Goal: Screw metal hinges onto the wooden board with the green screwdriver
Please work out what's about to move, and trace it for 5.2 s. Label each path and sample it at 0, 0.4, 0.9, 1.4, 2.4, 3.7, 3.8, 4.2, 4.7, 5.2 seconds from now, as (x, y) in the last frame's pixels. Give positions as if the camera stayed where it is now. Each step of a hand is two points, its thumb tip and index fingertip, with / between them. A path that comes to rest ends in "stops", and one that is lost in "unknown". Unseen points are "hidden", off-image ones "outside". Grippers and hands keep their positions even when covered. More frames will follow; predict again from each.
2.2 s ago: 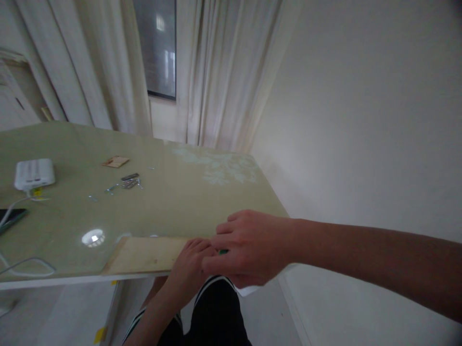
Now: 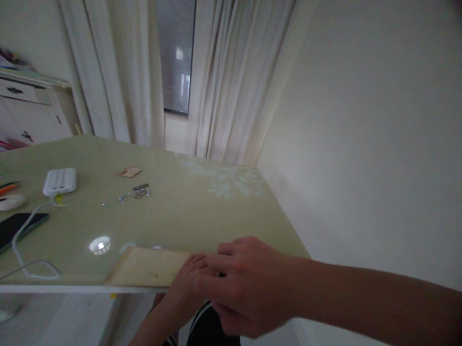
green screwdriver: (220, 275) (222, 269) (226, 274) (229, 271) hidden (229, 231) (229, 227) (230, 201) (235, 212) (228, 210)
long wooden board: (199, 268) (193, 267) (185, 268) (199, 266) (188, 262) (215, 245) (215, 241) (220, 232) stops
small metal hinge: hidden hidden hidden hidden hidden (216, 255) (218, 250) (214, 239) stops
right hand: (210, 310)/(204, 288) (225, 271)/(223, 260) (222, 304)/(217, 285) (211, 304)/(222, 278) (217, 274)/(214, 260) (233, 225)/(228, 215) (231, 222)/(226, 214) (233, 191)/(234, 185) (242, 203)/(242, 193) (226, 208)/(231, 191)

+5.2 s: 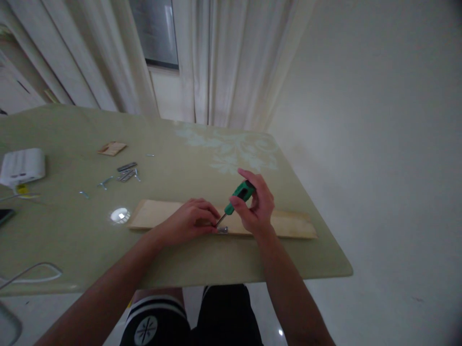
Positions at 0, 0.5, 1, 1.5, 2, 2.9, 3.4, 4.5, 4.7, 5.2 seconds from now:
green screwdriver: (235, 201) (228, 201) (214, 201) (217, 213) (222, 212) (206, 195) (169, 199) (229, 202) (229, 201) (235, 204)
long wooden board: (225, 221) (225, 222) (223, 220) (223, 222) (221, 221) (222, 221) (213, 222) (220, 222) stops
left hand: (218, 230)/(218, 230) (218, 232)/(217, 230) (219, 231)/(221, 231) (218, 232)/(219, 232) (221, 229)/(213, 229) (219, 226)/(216, 227) (216, 222)/(223, 212) (218, 228)/(216, 228) stops
right hand: (233, 197)/(238, 173) (218, 212)/(230, 183) (215, 199)/(204, 180) (211, 216)/(206, 203) (208, 205)/(223, 194) (217, 216)/(230, 213) (172, 216)/(184, 209) (211, 217)/(217, 217) (213, 217)/(216, 219) (221, 221)/(220, 224)

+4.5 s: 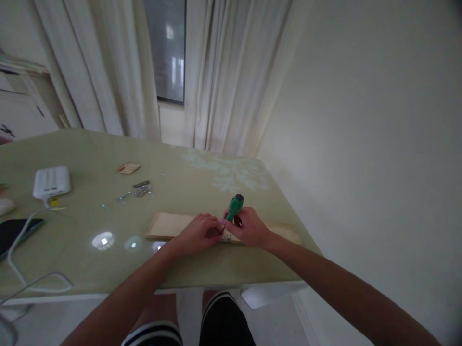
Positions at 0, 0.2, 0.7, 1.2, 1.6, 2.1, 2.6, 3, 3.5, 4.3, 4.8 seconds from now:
right hand: (220, 222)/(224, 223) (221, 223)/(223, 225) (228, 226)/(226, 229) (234, 211)/(232, 209) (229, 205)/(222, 204) (230, 201)/(235, 203) (227, 207)/(226, 200) (225, 203)/(232, 201) (224, 216)/(218, 199) (222, 202)/(216, 196) (214, 209)/(221, 202)

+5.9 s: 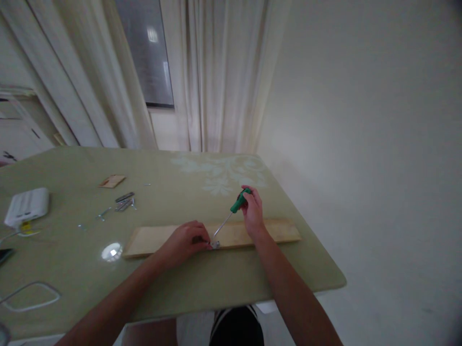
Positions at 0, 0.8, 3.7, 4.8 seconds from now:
green screwdriver: (236, 207) (238, 206) hidden (204, 222)
right hand: (244, 193)/(243, 188) (245, 193)/(244, 189) (197, 221)/(192, 213) (198, 224)/(199, 217)

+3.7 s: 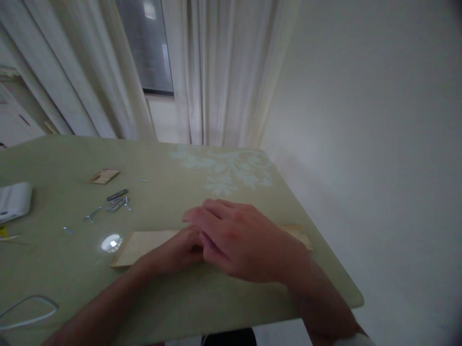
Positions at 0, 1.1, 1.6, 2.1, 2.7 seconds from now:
green screwdriver: hidden (206, 240) (215, 234) (235, 222) (229, 226)
right hand: (197, 240)/(191, 228) (199, 244)/(200, 233) (200, 234)/(211, 225) (226, 213)/(219, 204) (224, 210)/(221, 201)

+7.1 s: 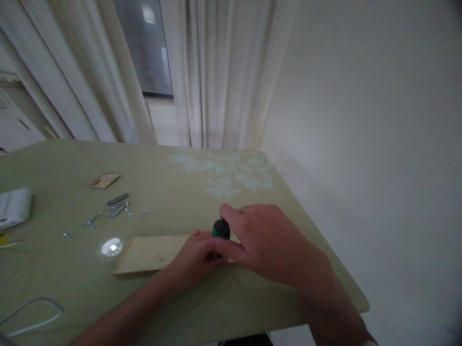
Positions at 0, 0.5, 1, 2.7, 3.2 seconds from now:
green screwdriver: (220, 232) (228, 235) (228, 235) hidden (226, 252)
right hand: (214, 233)/(228, 227) (212, 218)/(226, 214) (215, 222)/(228, 217) (220, 237)/(219, 230) (209, 250)/(212, 235)

